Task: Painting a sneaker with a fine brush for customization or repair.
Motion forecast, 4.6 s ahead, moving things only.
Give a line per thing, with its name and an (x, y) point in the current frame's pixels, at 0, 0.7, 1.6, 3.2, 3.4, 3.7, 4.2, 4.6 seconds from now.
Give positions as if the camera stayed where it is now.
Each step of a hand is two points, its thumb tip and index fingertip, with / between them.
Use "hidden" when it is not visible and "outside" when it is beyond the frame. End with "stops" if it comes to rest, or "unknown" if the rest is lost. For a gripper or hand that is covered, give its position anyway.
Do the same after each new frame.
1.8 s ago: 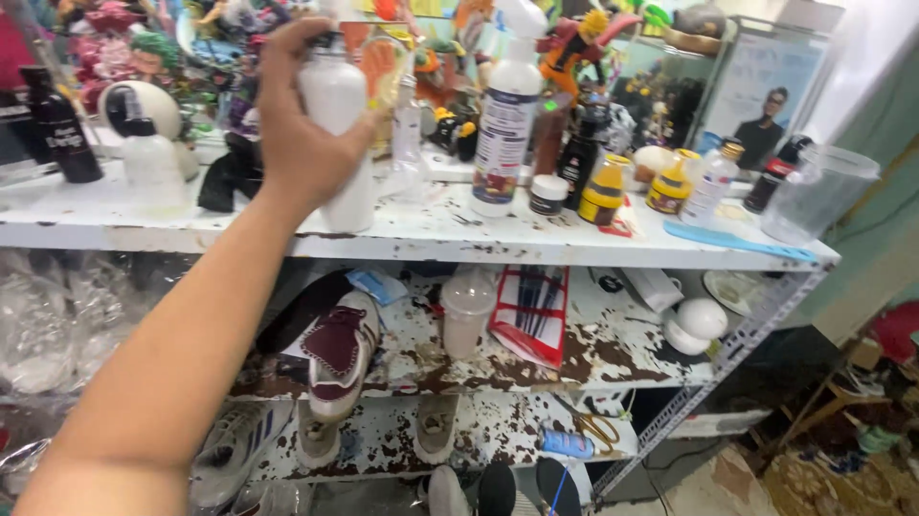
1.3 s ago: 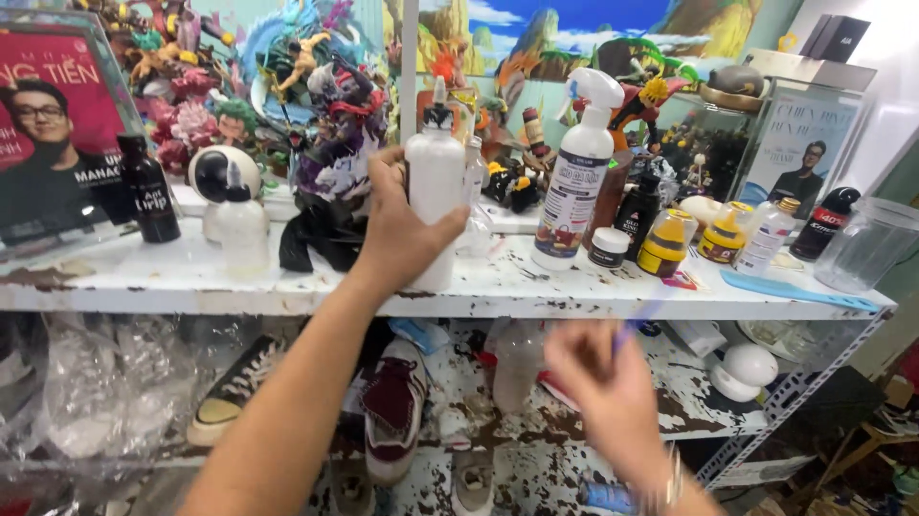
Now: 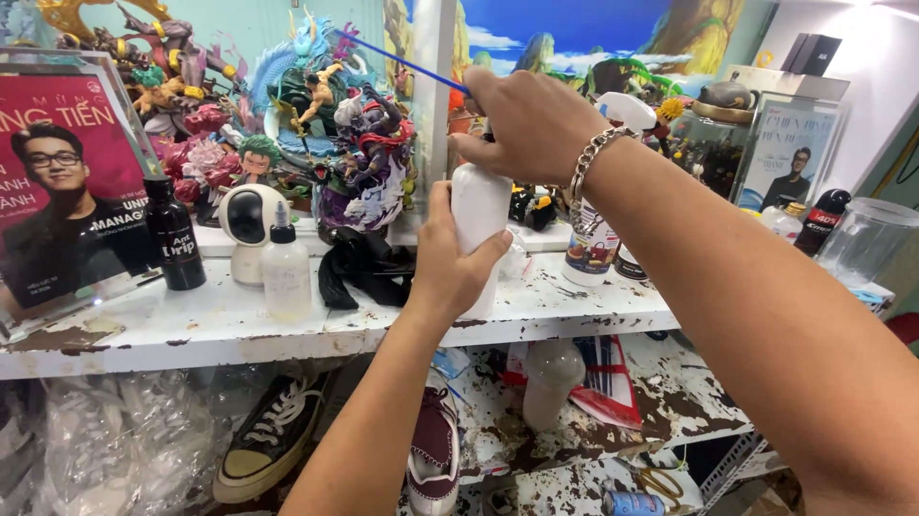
small black nozzle cap: hidden hidden (520, 126) (559, 446) (555, 477) outside outside outside
fine blue paintbrush: (428, 73) (441, 58) (597, 79) (657, 432) (644, 456) (632, 509) outside outside
right hand: (453, 142)/(479, 96) (472, 129)/(473, 117) (539, 108)/(556, 125) (563, 468)/(604, 455) (559, 499)/(596, 482) outside outside outside

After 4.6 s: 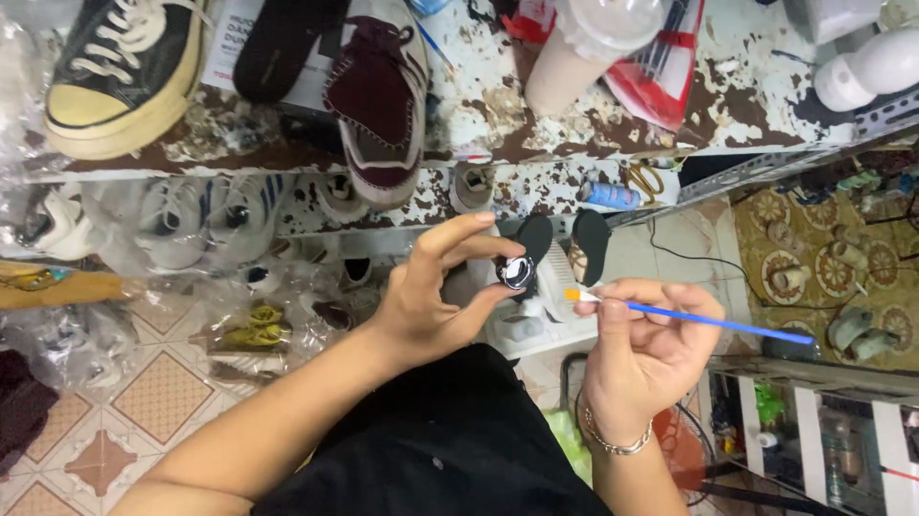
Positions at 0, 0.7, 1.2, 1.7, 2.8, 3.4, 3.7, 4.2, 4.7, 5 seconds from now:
small black nozzle cap: (515, 271) (582, 293) (592, 287) (589, 258) (423, 52) (423, 52) (423, 52) hidden hidden hidden
fine blue paintbrush: (686, 317) (651, 346) (661, 308) (686, 322) (654, 333) (616, 330) (595, 330) (610, 365) (695, 460) outside
white and maroon Adidas sneaker: (382, 100) (382, 100) (382, 100) (382, 100) (382, 100) (327, 85) (361, 85) (422, 194) (493, 451) (584, 408)
left hand: (510, 292)/(484, 220) (553, 302)/(523, 239) (566, 297)/(536, 219) (569, 266)/(541, 187) (254, 101)/(303, 44) (321, 21)/(311, 19) (344, 24)/(333, 28) (382, 159)/(384, 152) (472, 395)/(499, 400) (566, 382)/(564, 390)
right hand: (623, 300)/(635, 283) (599, 311)/(600, 297) (639, 299)/(636, 280) (666, 312)/(664, 294) (651, 320)/(639, 312) (612, 321)/(603, 311) (594, 318)/(585, 306) (616, 337)/(612, 315) (713, 462)/(709, 448) outside

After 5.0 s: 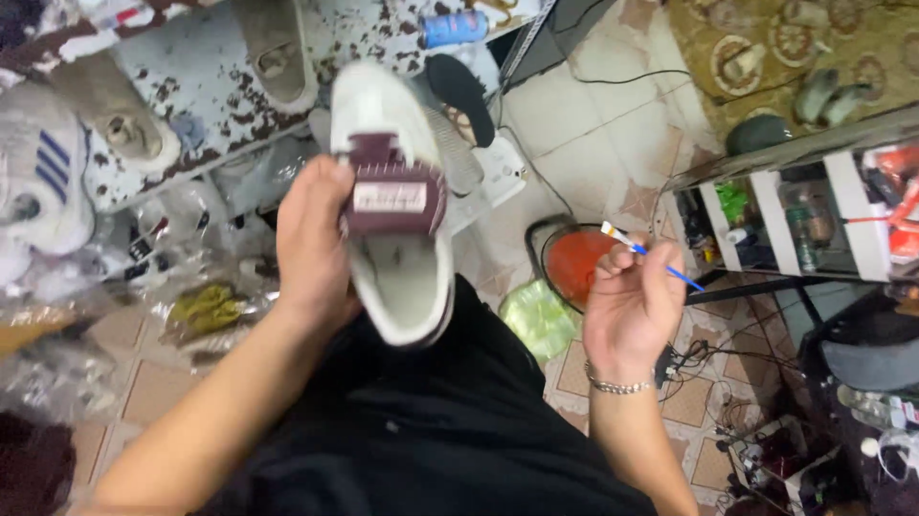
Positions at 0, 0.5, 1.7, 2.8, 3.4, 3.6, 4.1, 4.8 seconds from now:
fine blue paintbrush: (652, 258) (676, 297) (602, 383) (595, 407) (598, 404) (592, 401) (594, 410) (590, 411)
white and maroon Adidas sneaker: (392, 201) (475, 141) (463, 176) (460, 196) stops
left hand: (347, 177)/(361, 192) (440, 118)/(422, 164) (385, 157)/(377, 195) (397, 192)/(386, 215) (407, 188)/(391, 213) (403, 192)/(391, 215) (398, 194)/(383, 217) (397, 190)/(382, 217)
right hand: (664, 251)/(653, 263) (661, 289)/(674, 293) (569, 365)/(598, 372) (554, 381)/(589, 390) (553, 375)/(588, 388) (553, 371)/(589, 384) (553, 378)/(588, 394) (550, 380)/(585, 393)

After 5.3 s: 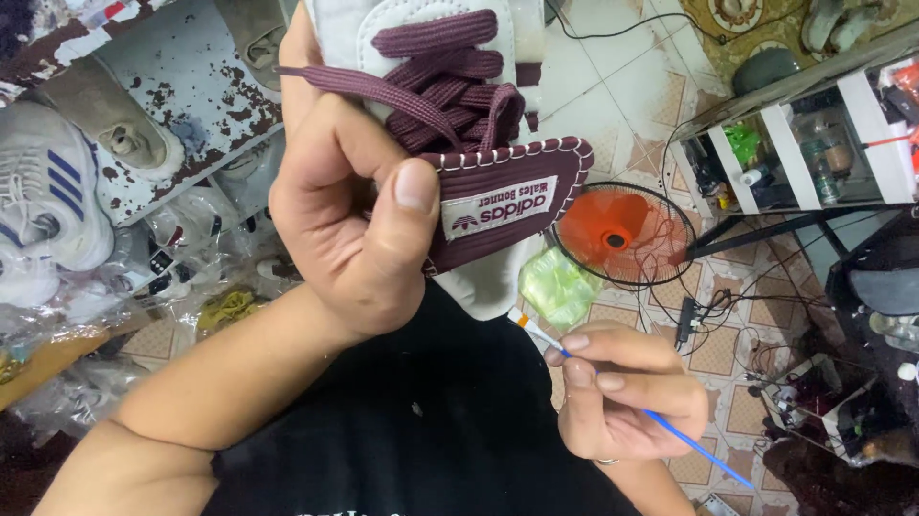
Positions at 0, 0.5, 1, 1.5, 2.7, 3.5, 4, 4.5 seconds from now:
fine blue paintbrush: (629, 398) (613, 405) (611, 399) (619, 395) (636, 374) (642, 352) (644, 360) (653, 342)
white and maroon Adidas sneaker: (459, 155) (454, 151) (449, 145) (440, 145) (439, 152) (442, 167) stops
left hand: (420, 169)/(404, 187) (429, 170)/(402, 194) (410, 156)/(391, 187) (394, 155)/(381, 181) (376, 150)/(367, 184) (360, 161)/(356, 205) (351, 152)/(351, 196) (361, 101)/(385, 136)
right hand: (571, 361)/(615, 373) (550, 356)/(593, 369) (557, 355)/(597, 369) (553, 358)/(594, 368) (580, 345)/(621, 355) (590, 331)/(628, 335) (593, 336)/(638, 338) (633, 332)/(655, 336)

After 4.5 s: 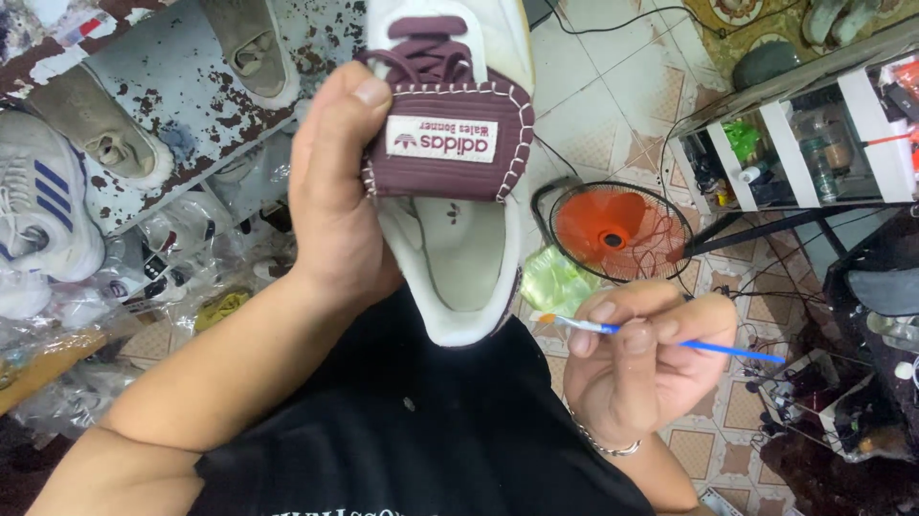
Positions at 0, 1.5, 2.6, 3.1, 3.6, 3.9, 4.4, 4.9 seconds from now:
fine blue paintbrush: (658, 338) (648, 336) (649, 337) (664, 334) (652, 341) (654, 342) (660, 332) (683, 327)
white and maroon Adidas sneaker: (449, 155) (478, 161) (476, 164) (474, 168) (476, 173) (476, 176) (480, 179) (470, 165)
left hand: (366, 85)/(391, 122) (415, 99)/(438, 112) (412, 100)/(438, 117) (411, 103)/(434, 116) (413, 106)/(439, 118) (411, 108)/(442, 118) (418, 110)/(449, 123) (411, 112)/(412, 153)
right hand: (637, 328)/(659, 333) (615, 317)/(643, 327) (617, 320)/(645, 333) (626, 310)/(651, 327) (621, 314)/(648, 329) (621, 314)/(649, 328) (621, 310)/(652, 327) (666, 312)/(690, 307)

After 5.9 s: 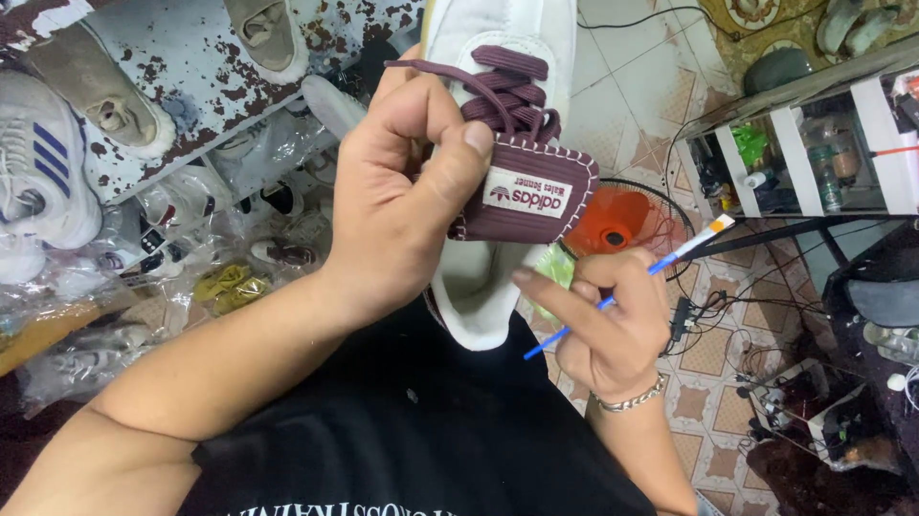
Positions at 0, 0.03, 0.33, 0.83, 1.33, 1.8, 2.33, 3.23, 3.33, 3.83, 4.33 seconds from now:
fine blue paintbrush: (629, 287) (626, 286) (628, 289) (593, 316) (601, 306) (604, 299) (592, 306) (604, 286) (602, 294) (618, 280) (689, 310)
white and maroon Adidas sneaker: (503, 172) (504, 173) (506, 175) (490, 160) (493, 162) (489, 162) (487, 159) (484, 158) (486, 157) (483, 158) (440, 85)
left hand: (476, 129)/(446, 175) (480, 131)/(450, 175) (485, 136)/(455, 180) (464, 140)/(436, 171) (486, 163)/(455, 180) (489, 162)/(451, 176) (486, 154)/(452, 173) (467, 149)/(438, 175) (464, 144)/(433, 179) (445, 123)/(421, 172) (439, 121)/(423, 152)
right hand: (550, 312)/(515, 281) (551, 309)/(515, 278) (552, 317)/(522, 281) (540, 333)/(510, 312) (543, 327)/(504, 307) (539, 319)/(498, 304) (532, 331)/(493, 313) (539, 320)/(514, 289) (542, 317)/(514, 288) (541, 309)/(515, 275) (681, 279)/(693, 237)

